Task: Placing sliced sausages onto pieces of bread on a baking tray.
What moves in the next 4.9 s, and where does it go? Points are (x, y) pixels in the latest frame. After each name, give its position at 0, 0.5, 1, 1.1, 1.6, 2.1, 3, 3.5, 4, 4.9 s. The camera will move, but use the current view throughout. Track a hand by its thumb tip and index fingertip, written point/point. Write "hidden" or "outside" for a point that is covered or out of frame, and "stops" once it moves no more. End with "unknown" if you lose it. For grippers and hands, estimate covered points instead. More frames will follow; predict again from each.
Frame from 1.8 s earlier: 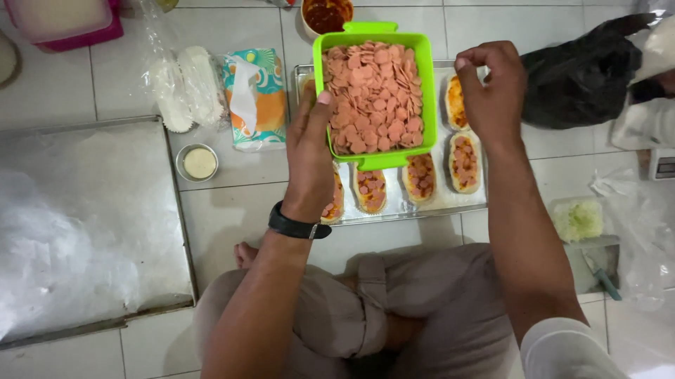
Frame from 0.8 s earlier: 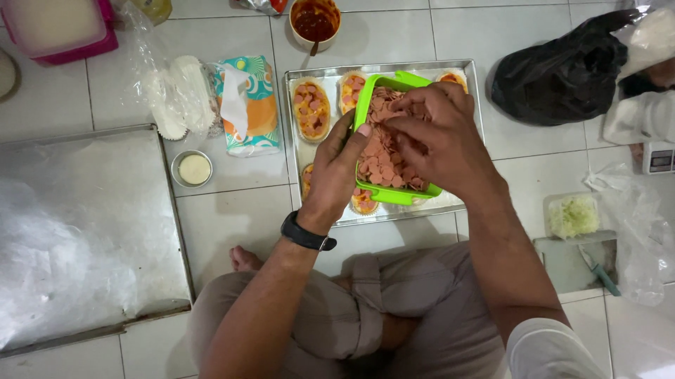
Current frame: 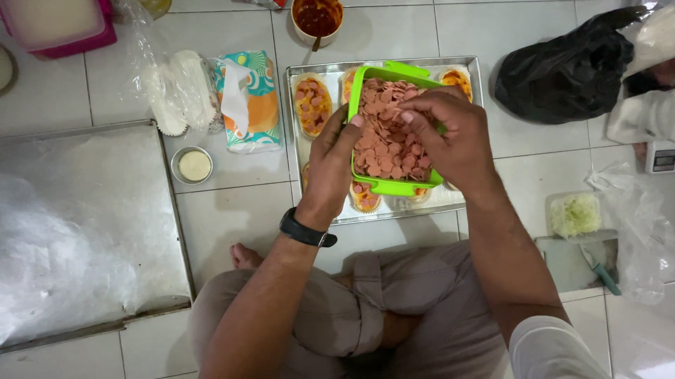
green plastic container of sausage slices: (394, 131) (316, 68) (313, 61) (312, 60) (315, 61) (316, 61) (317, 62) (319, 61) (324, 65) (381, 120)
pinch of pink sausage slices: (405, 114) (451, 67) (426, 61) (424, 60) (413, 68) hidden hidden hidden hidden hidden
left hand: (356, 120)/(359, 105) (260, 83)/(281, 70) (250, 74)/(272, 53) (251, 73)/(273, 56) (254, 72)/(271, 52) (255, 72)/(275, 54) (256, 76)/(276, 58) (258, 75)/(283, 59) (265, 78)/(274, 62) (345, 115)/(346, 99)
right hand: (402, 116)/(404, 105) (454, 63)/(451, 62) (429, 57)/(429, 58) (426, 55)/(426, 55) (421, 69)/(417, 67) (445, 64)/(443, 63) (442, 82)/(439, 76) (439, 91)/(434, 73) (468, 88)/(468, 77) (374, 154)/(369, 137)

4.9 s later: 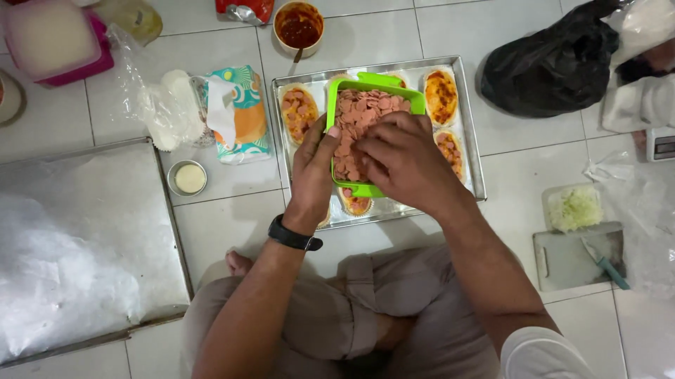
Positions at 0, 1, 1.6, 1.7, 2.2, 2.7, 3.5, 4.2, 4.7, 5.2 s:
green plastic container of sausage slices: (371, 133) (354, 122) (342, 117) stops
pinch of pink sausage slices: hidden (455, 91) (449, 109) (449, 109) (457, 107) (457, 105) (456, 104) (454, 108) stops
left hand: (335, 131)/(336, 113) (310, 123)/(308, 110) (295, 119)/(301, 104) (295, 118)/(300, 103) (294, 118)/(300, 101) (294, 119)/(302, 102) (293, 117)/(298, 99) (294, 119)/(296, 98) (291, 117)/(298, 101) (291, 117)/(297, 104)
right hand: (365, 167)/(359, 151) (458, 89)/(459, 86) (452, 108)/(456, 101) (452, 108)/(457, 101) (463, 105)/(464, 99) (463, 100)/(464, 95) (467, 97)/(469, 93) (472, 106)/(461, 97) (458, 115)/(460, 108) (454, 115)/(459, 109)

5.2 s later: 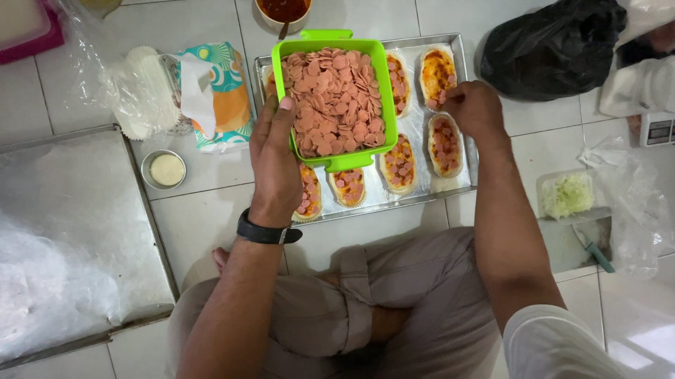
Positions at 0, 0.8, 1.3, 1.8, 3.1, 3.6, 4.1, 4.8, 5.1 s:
green plastic container of sausage slices: (334, 101) (333, 100) (333, 102) (333, 101) (336, 98) (317, 85) (328, 90) (375, 125) (378, 121)
left hand: (283, 103)/(287, 88) (283, 100)/(292, 84) (282, 104)/(285, 88) (282, 104)/(288, 86) (285, 102)/(289, 83) (262, 92)/(283, 71) (274, 97)/(298, 75) (335, 121)/(332, 105) (340, 120)/(337, 100)
right hand: (447, 102)/(453, 96) (454, 98)/(455, 93) (456, 95)/(452, 92) (446, 100)/(450, 94) (506, 51)/(502, 44) outside/(532, 345) unknown

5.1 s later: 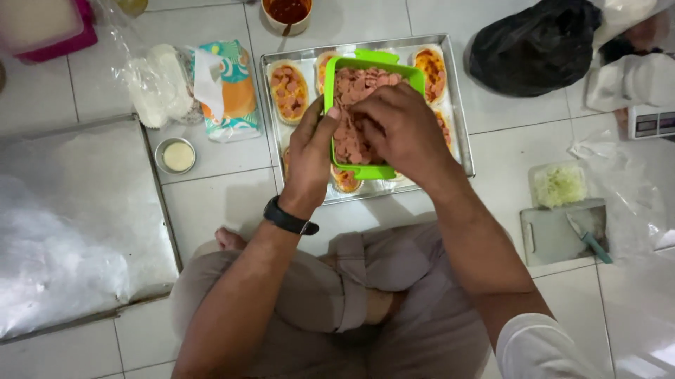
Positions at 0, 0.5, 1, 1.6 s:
green plastic container of sausage slices: (371, 115) (361, 108) (347, 98) (334, 87)
pinch of pink sausage slices: hidden (387, 97) (461, 42) (444, 81)
left hand: (333, 112)/(332, 94) (318, 106)/(322, 90) (301, 99)/(311, 82) (283, 93)/(300, 79)
right hand: (364, 126)/(356, 107) (391, 98)/(386, 87) (464, 45)/(464, 32) (445, 83)/(445, 75)

